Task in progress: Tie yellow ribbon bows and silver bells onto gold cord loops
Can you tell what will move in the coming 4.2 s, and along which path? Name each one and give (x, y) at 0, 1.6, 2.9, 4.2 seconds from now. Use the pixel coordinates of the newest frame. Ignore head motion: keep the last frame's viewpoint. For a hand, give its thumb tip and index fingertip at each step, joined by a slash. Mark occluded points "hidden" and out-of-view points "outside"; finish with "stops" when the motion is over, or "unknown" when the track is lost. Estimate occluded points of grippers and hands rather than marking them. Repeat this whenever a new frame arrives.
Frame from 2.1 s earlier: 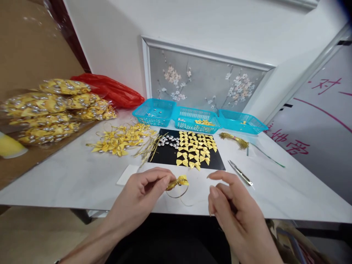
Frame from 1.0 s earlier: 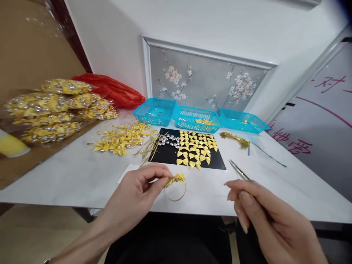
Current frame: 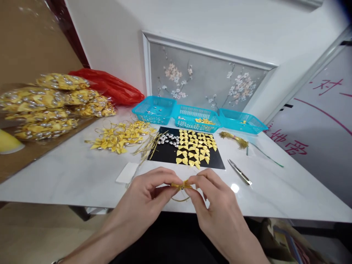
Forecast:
left hand: (179, 184)/(187, 189) (185, 188)/(184, 195) (182, 184)/(179, 193) (181, 185)/(182, 193)
right hand: (194, 186)/(186, 190) (170, 202)/(161, 207) (190, 187)/(182, 193) (191, 189)/(182, 194)

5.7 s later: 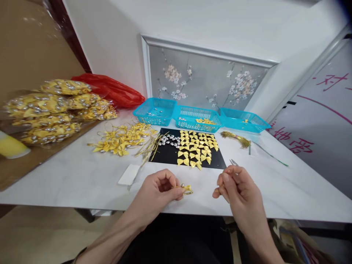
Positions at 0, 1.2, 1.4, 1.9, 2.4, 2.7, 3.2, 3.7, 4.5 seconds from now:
yellow ribbon bow with bell and gold cord loop: (185, 189) (189, 190) (193, 191) (191, 186) (187, 187) (188, 188) (189, 189) (187, 186) (189, 185)
metal thread snips: (234, 164) (239, 168) (237, 169) (224, 188) (194, 197) (193, 197) (195, 195) (233, 168) (237, 179)
left hand: (188, 190)/(175, 189) (186, 191)/(193, 188) (186, 192)/(196, 189) (188, 189)/(196, 185) (187, 192)/(186, 190) (187, 194)/(187, 193) (187, 194)/(186, 193) (183, 187)/(185, 186) (181, 175)/(187, 174)
right hand: (223, 173)/(223, 177) (244, 170)/(244, 167) (242, 172)/(240, 171) (232, 187)/(219, 185) (205, 202)/(196, 213) (203, 202)/(194, 212) (203, 196)/(195, 207) (238, 173)/(232, 168) (199, 188)/(199, 195)

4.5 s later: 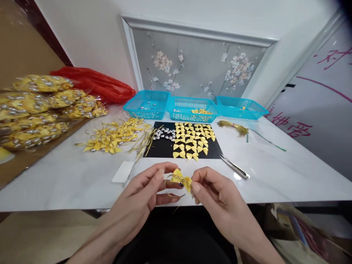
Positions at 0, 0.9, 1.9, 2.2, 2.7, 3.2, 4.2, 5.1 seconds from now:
yellow ribbon bow with bell and gold cord loop: (181, 180) (180, 185) (169, 184) (146, 190) (130, 194) (94, 179) hidden hidden
left hand: (172, 171)/(179, 169) (183, 185)/(185, 187) (173, 184)/(178, 180) (154, 188)/(161, 183) (134, 190)/(141, 186) (99, 189)/(102, 174) (104, 184)/(102, 175) (113, 186)/(118, 173)
right hand: (191, 182)/(192, 190) (194, 186)/(186, 190) (178, 177)/(177, 186) (151, 178)/(153, 191) (142, 187)/(135, 187) (94, 171)/(98, 181) (166, 150)/(161, 150) (189, 194)/(192, 202)

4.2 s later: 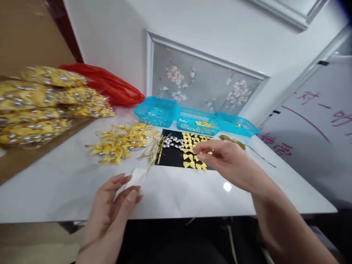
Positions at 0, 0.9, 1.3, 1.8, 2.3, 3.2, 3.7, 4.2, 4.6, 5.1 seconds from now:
needle with yellow thread: hidden hidden hidden (210, 194) (213, 197) (198, 205) (204, 222) (201, 219) (197, 215) (197, 219)
left hand: (136, 187)/(129, 178) (135, 190)/(136, 177) (136, 197)/(137, 179) (138, 193)/(138, 174) (203, 195)/(208, 199) (199, 201)/(198, 210) (218, 227)/(213, 244) (208, 223)/(194, 230) (201, 214)/(186, 222) (202, 218)/(180, 219)
right hand: (199, 157)/(192, 157) (213, 202)/(214, 211) (211, 208)/(212, 216) (214, 188)/(213, 197) (217, 185)/(217, 194) (208, 210)/(200, 222) (211, 210)/(203, 225) (213, 209)/(202, 221) (212, 209)/(203, 222) (213, 211)/(207, 228)

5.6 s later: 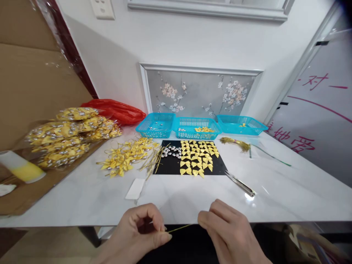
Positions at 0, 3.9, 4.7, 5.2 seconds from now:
yellow ribbon bow: (198, 172) (205, 171) (200, 194) (194, 192)
needle with yellow thread: (183, 227) (244, 219) (205, 214) (206, 214)
left hand: (172, 231)/(157, 233) (211, 173)/(209, 170) (202, 190)/(199, 195) (194, 189)/(191, 192)
right hand: (208, 215)/(203, 230) (260, 195)/(263, 192) (205, 192)/(203, 207) (213, 193)/(200, 194)

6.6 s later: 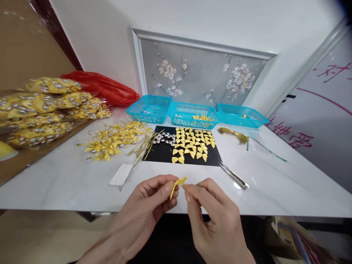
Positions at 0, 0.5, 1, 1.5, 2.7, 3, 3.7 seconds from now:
yellow ribbon bow: (177, 184) (180, 192) (180, 193) (179, 193) (179, 195) (179, 196) (179, 198)
left hand: (179, 183)/(179, 182) (176, 191)/(179, 185) (175, 191)/(179, 186) (176, 193)/(181, 188) (176, 194)/(182, 190) (176, 196)/(182, 192) (176, 198)/(182, 194)
right hand: (193, 195)/(179, 190) (196, 191)/(181, 193) (195, 197)/(179, 197) (197, 198)/(179, 196) (195, 201)/(178, 195) (194, 201)/(180, 196) (197, 202)/(182, 201)

